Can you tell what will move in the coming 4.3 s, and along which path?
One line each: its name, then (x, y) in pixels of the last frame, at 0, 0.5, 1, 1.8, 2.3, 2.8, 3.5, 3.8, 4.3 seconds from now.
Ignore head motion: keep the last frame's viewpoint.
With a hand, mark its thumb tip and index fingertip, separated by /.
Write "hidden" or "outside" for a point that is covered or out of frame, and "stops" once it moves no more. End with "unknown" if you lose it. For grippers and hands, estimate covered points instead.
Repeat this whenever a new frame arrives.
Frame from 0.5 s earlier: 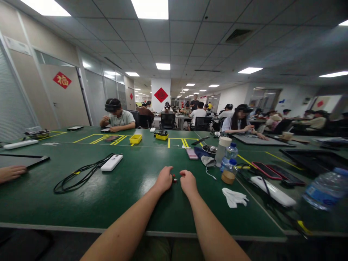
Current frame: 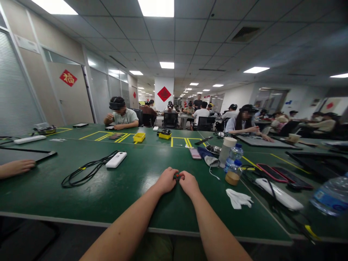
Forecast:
left hand: (175, 179)/(180, 173) (171, 177)/(175, 175) (174, 176)/(176, 174) (174, 174)/(175, 171) (175, 175)/(176, 172) (175, 176)/(176, 173) (176, 175)/(178, 172) (175, 170)/(177, 173) (174, 172)/(176, 172)
right hand: (183, 180)/(179, 176) (179, 180)/(177, 177) (180, 175)/(178, 173) (178, 174)/(177, 173) (178, 175)/(177, 174) (178, 176)/(177, 175) (177, 175)/(177, 175) stops

